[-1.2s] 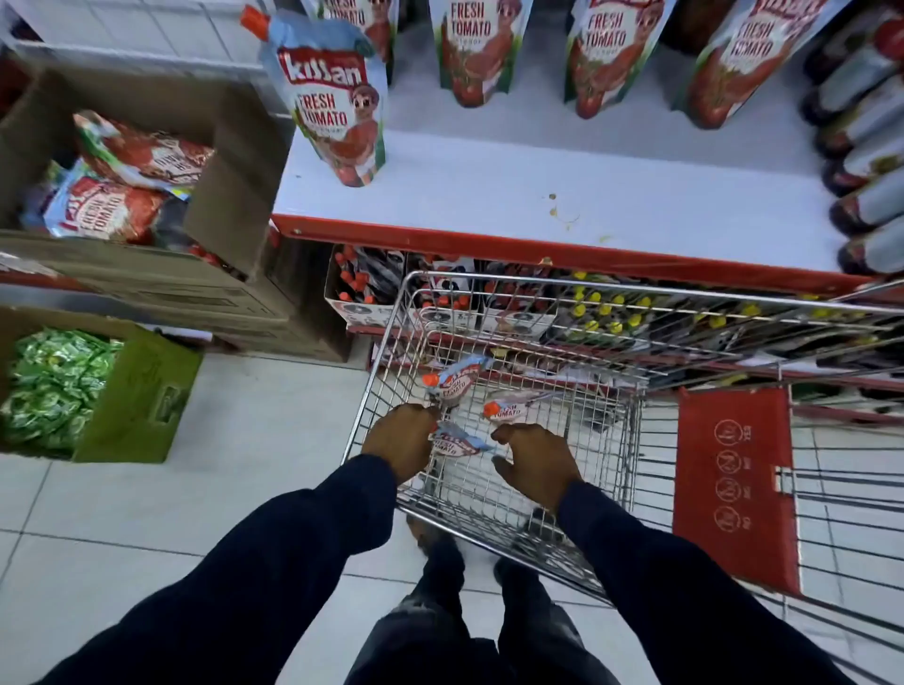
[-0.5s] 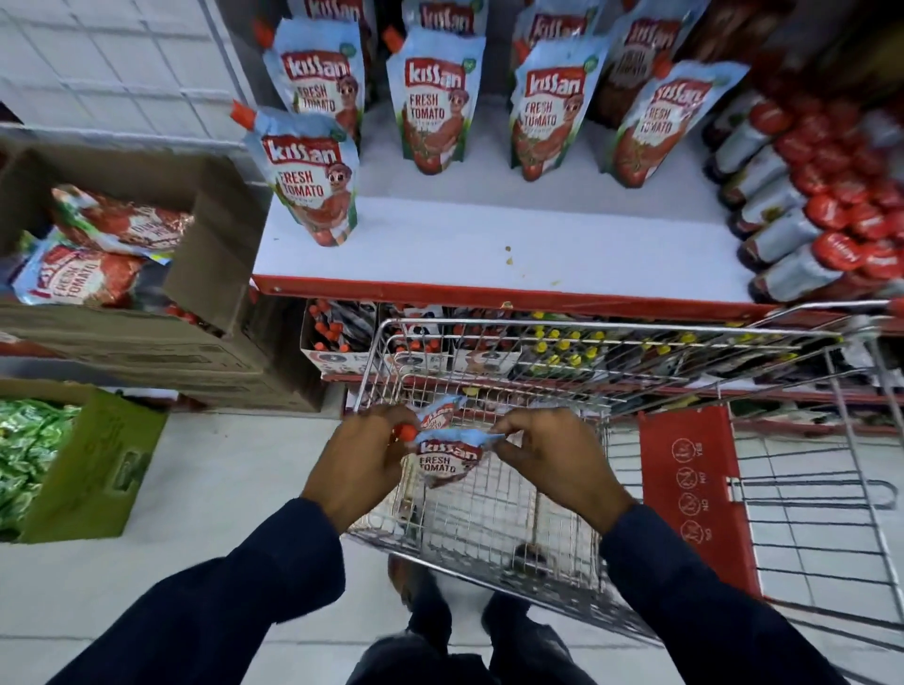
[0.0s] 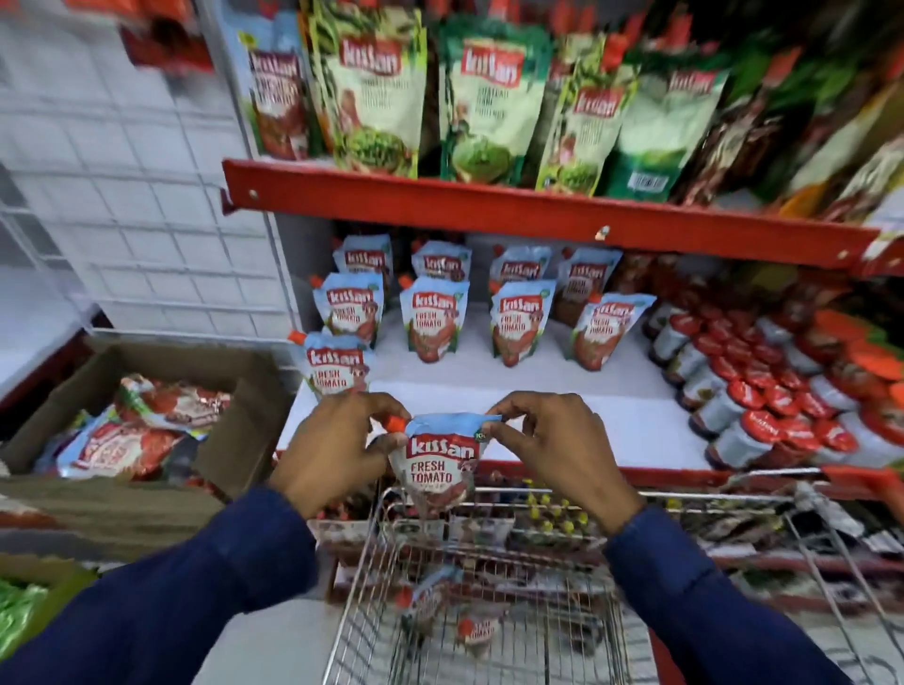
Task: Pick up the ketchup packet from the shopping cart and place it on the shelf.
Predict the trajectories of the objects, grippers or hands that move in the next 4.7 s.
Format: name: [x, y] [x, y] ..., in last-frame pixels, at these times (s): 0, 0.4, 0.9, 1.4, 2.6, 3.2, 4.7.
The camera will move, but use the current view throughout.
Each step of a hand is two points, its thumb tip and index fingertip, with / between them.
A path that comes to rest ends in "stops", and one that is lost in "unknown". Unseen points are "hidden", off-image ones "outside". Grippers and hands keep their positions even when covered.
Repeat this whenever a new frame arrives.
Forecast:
Kissan ketchup pouch: [439, 459] [428, 389] [433, 384] stops
Kissan ketchup pouch: [480, 628] [480, 628] [480, 628] [480, 628] [507, 616] [569, 479] [538, 387]
left hand: [403, 433]/[408, 419] [392, 357]/[402, 342] [408, 357]/[412, 339] [459, 445]/[466, 375] [472, 618]/[479, 612] [535, 456]/[540, 435] [500, 356]/[513, 346]
right hand: [485, 424]/[493, 422] [465, 352]/[471, 353] [472, 347]/[473, 347] [494, 448]/[498, 375] [546, 581]/[539, 590] [619, 437]/[608, 433] [589, 353]/[582, 350]

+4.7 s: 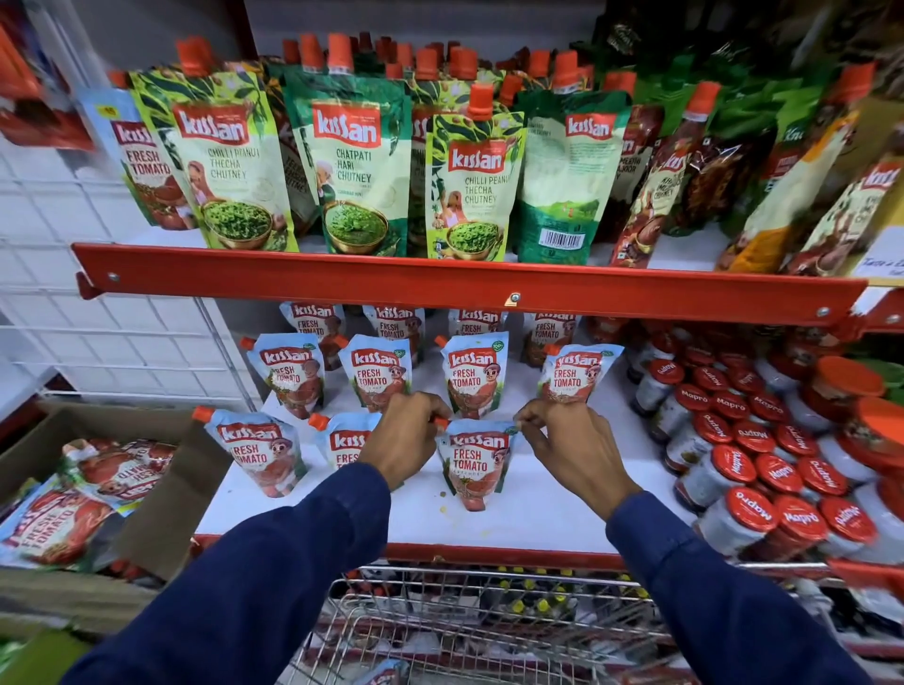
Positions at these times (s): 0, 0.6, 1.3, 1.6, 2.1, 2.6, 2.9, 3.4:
Kissan ketchup pouch: [384, 674] [384, 674] outside outside [417, 673] [560, 541] [605, 479] [596, 470]
left hand: [428, 428]/[445, 415] [436, 562]/[433, 488] outside outside [367, 673]/[375, 657] [529, 509]/[528, 498] [576, 446]/[577, 437] [572, 441]/[574, 430]
right hand: [529, 424]/[522, 419] [493, 554]/[493, 481] outside/[402, 643] [406, 664]/[403, 677] [460, 640]/[458, 631] [646, 504]/[631, 500] [678, 442]/[673, 445] [663, 436]/[654, 431]

